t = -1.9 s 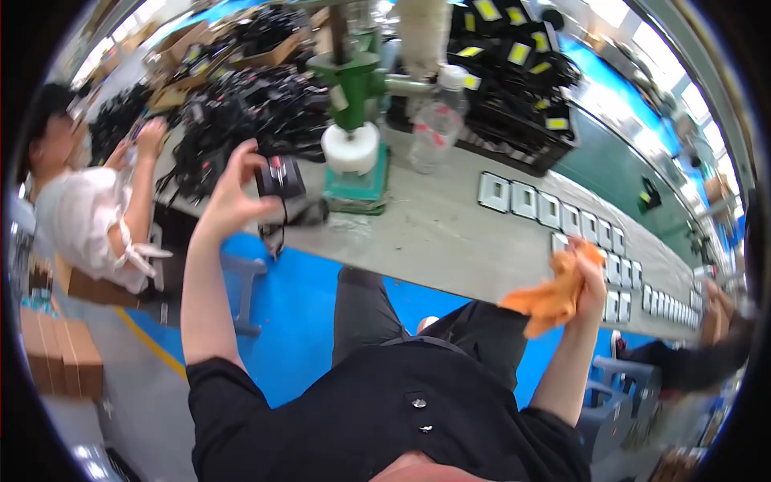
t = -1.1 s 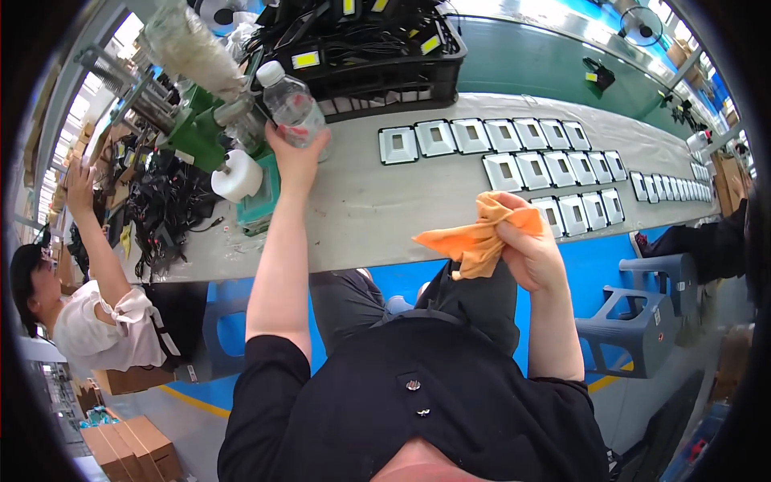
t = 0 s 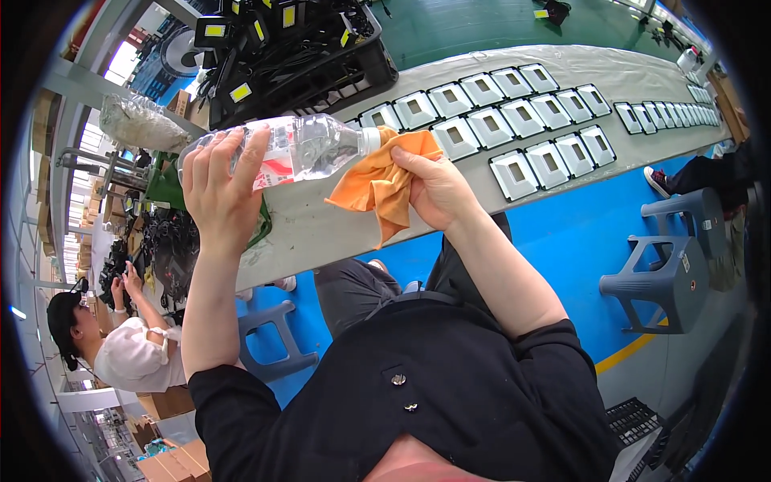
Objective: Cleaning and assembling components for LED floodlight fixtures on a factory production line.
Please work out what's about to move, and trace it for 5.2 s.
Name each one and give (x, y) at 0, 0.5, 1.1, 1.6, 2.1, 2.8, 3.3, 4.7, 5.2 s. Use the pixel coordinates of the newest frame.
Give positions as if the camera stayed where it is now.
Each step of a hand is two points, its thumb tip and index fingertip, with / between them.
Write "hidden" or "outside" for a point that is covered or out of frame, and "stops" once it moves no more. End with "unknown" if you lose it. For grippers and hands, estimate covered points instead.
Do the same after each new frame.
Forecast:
orange cleaning cloth: (381, 183) (373, 170) (460, 195) (533, 199) (565, 231) (527, 247) (399, 228) (333, 283) (308, 272)
clear plastic bottle: (289, 151) (306, 158) (258, 137) (270, 146) stops
black LED floodlight with cable: hidden hidden hidden hidden hidden (300, 254) (292, 225) (294, 247) (291, 247)
left hand: (251, 161)/(265, 128) (283, 182)/(267, 144) (292, 171)/(256, 162) outside unknown
right hand: (400, 145)/(390, 139) (392, 138)/(378, 128) (487, 155)/(467, 140) (560, 164)/(537, 149) (596, 197)/(578, 182) (547, 200)/(528, 183) (400, 206)/(392, 182) (351, 282)/(313, 260) (321, 272)/(284, 247)

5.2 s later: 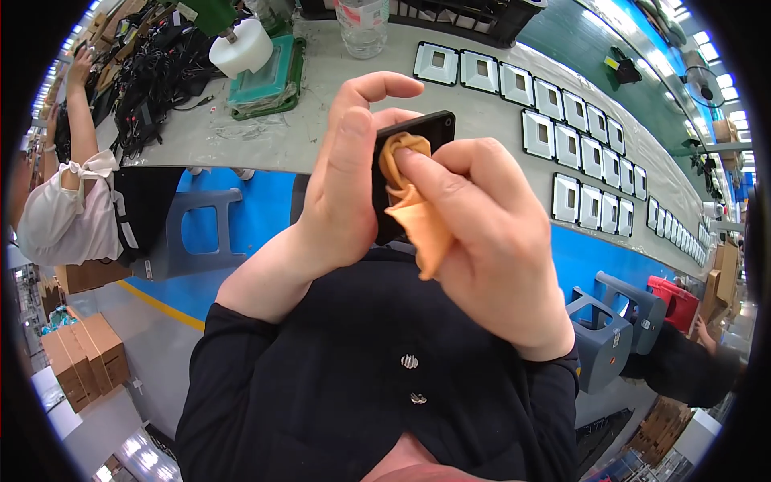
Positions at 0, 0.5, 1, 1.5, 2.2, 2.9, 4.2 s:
orange cleaning cloth: (414, 207) (426, 209) (522, 249) (443, 253) (456, 261) (529, 244) (491, 264)
black LED floodlight with cable: (407, 163) (401, 165) (396, 173) (396, 170) (460, 180) (502, 162) (462, 183)
black-rimmed silver reflector cover: (436, 64) (436, 64) (436, 64) (436, 64) (436, 64) (420, 88) (368, 121)
left hand: (353, 99)/(409, 85) (330, 90)/(393, 69) (302, 62)/(417, 75) (304, 69)/(401, 77) (399, 92)/(482, 116) (413, 108)/(411, 54) (407, 199)/(405, 89)
right hand: (421, 213)/(407, 159) (419, 210)/(413, 149) (531, 268)/(529, 194) (426, 272)/(428, 214) (449, 217)/(442, 183) (516, 184)/(526, 207) (494, 151)/(451, 147)

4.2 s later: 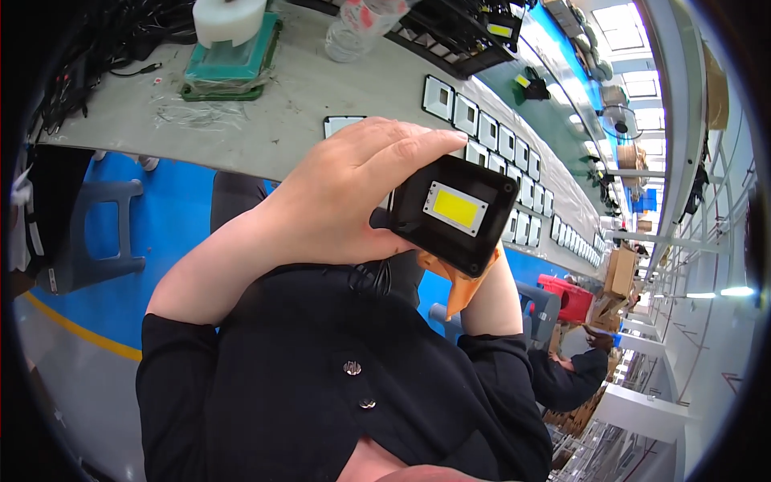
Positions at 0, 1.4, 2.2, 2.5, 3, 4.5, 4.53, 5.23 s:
orange cleaning cloth: (458, 277) (446, 310) (457, 302) (451, 291) (466, 263) (494, 231) (490, 229) (516, 269)
black LED floodlight with cable: (453, 212) (473, 253) (460, 245) (472, 230) (460, 211) (439, 241) (435, 245) (467, 215)
left hand: (408, 223)/(466, 137) (442, 308)/(524, 173) (481, 290)/(477, 231) (473, 272)/(499, 203) (444, 260)/(475, 163) (444, 254)/(426, 180) (437, 230)/(421, 183) (464, 226)/(484, 165)
right hand: (467, 183)/(428, 173) (448, 265)/(426, 226) (471, 231)/(440, 220) (476, 220)/(441, 205) (509, 202)/(505, 174) (481, 238)/(486, 210) (479, 241)/(481, 213) (489, 268)/(517, 240)

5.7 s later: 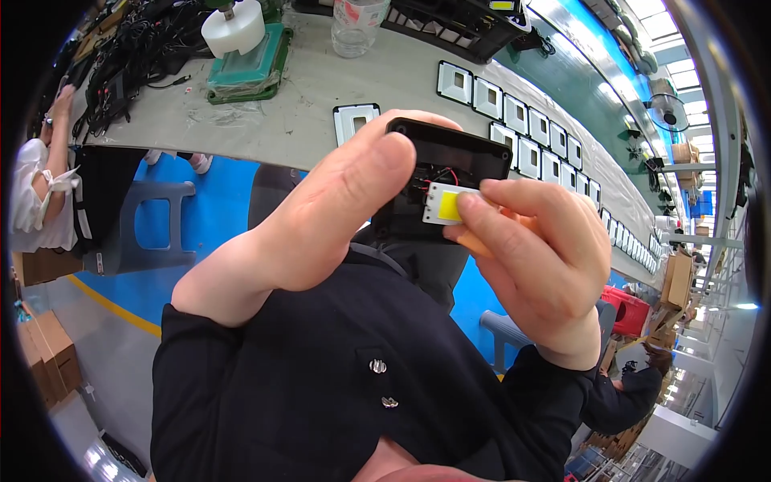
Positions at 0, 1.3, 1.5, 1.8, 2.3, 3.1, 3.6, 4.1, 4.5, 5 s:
orange cleaning cloth: (479, 241) (483, 255) (472, 248) (453, 249) (426, 237) (468, 264) (422, 270) (459, 269) (436, 275) (433, 224)
black LED floodlight with cable: (443, 181) (426, 208) (424, 213) (421, 216) (401, 211) (379, 191) (395, 200) (414, 198) (443, 204) (431, 199)
left hand: (398, 124)/(452, 126) (375, 228)/(432, 129) (369, 242)/(433, 136) (374, 248)/(423, 138) (384, 244)/(408, 131) (359, 204)/(384, 127) (377, 196)/(384, 152) (385, 130)/(417, 129) (438, 250)/(451, 151) (423, 260)/(447, 155)
right hand: (467, 233)/(477, 201) (460, 248)/(462, 216) (447, 245)/(450, 211) (438, 243)/(435, 212) (435, 233)/(428, 210) (459, 224)/(456, 177) (397, 197)/(396, 182) (464, 193)/(433, 160) (437, 202)/(422, 170) (452, 226)/(458, 215)

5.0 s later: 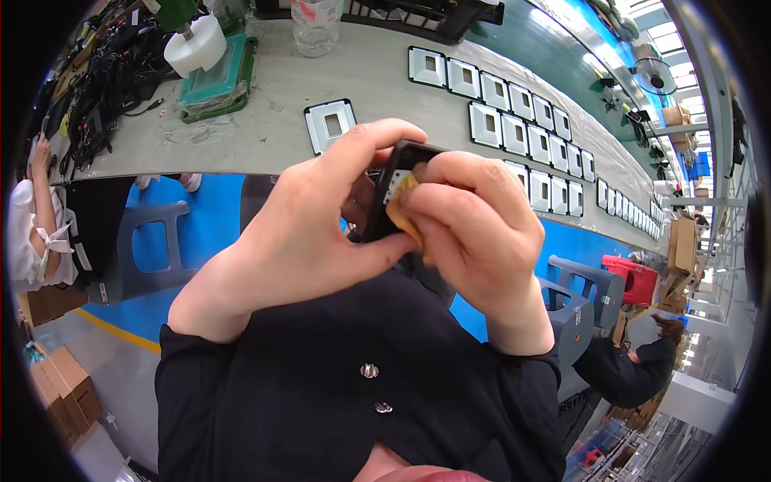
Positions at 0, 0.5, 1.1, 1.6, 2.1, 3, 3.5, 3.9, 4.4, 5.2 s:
orange cleaning cloth: (407, 217) (530, 207) (480, 260) (447, 260) (443, 260) (380, 163) (355, 128) (382, 265) (282, 149) hidden
black LED floodlight with cable: (404, 190) (413, 192) (421, 208) (440, 183) (442, 171) (335, 127) (333, 127) (333, 127) (221, 117) (234, 72)
left hand: (403, 255)/(415, 141) (403, 245)/(412, 133) (402, 268)/(410, 130) (392, 273)/(400, 116) (393, 226)/(376, 83) unknown
right hand: (429, 216)/(431, 204) (523, 196)/(542, 173) (473, 198)/(459, 144) (455, 173)/(427, 169) (467, 171)/(446, 149) (347, 120)/(353, 117) (341, 126)/(350, 113) (366, 220)/(349, 177) (252, 120)/(254, 93) unknown

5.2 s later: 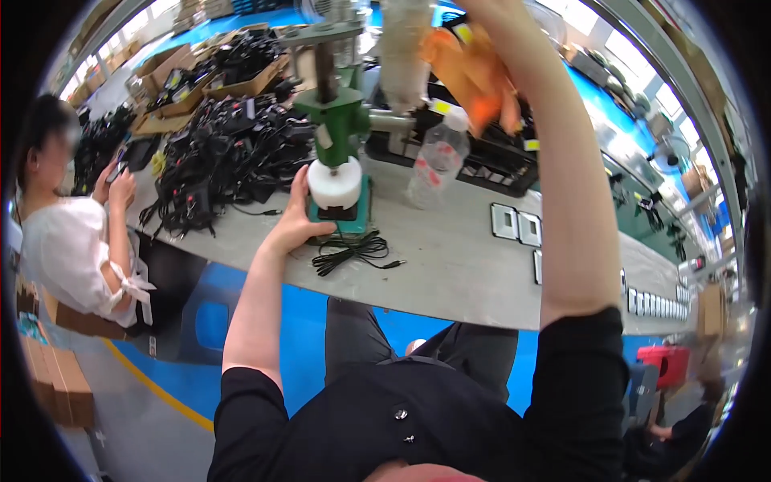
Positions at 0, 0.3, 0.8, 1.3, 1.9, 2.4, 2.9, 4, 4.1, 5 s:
orange cleaning cloth: (472, 75) (477, 130) (476, 232) (568, 271) (491, 105) (531, 78) (585, 103) (450, 292) (434, 282) (461, 281)
black LED floodlight with cable: (337, 210) (313, 215) (315, 225) (150, 131) hidden hidden hidden hidden hidden hidden
plastic-wrapped hand press lever: (404, 54) (376, 161) (377, 49) (377, 49) (377, 49) (377, 49) (377, 49) hidden hidden hidden
black LED floodlight with cable: hidden (499, 66) (499, 66) (499, 66) (489, 56) (529, 33) (598, 65) (404, 185) (401, 192) (379, 230)
left hand: (323, 233)/(296, 172) (317, 229)/(290, 171) (312, 243)/(294, 184) (161, 133)/(134, 119) (294, 273)/(291, 256) (306, 272)/(308, 267) (404, 275)/(399, 232) (415, 202)/(404, 186) (406, 203)/(398, 194) (424, 274)/(399, 242)
right hand: outside/(418, 13) (346, 211)/(368, 189) (491, 184)/(493, 133) (563, 226)/(557, 215) (475, 68)/(491, 67) (543, 34)/(542, 45) (605, 33)/(594, 56) (436, 273)/(427, 233) (430, 261)/(422, 235) (442, 237)/(444, 243)

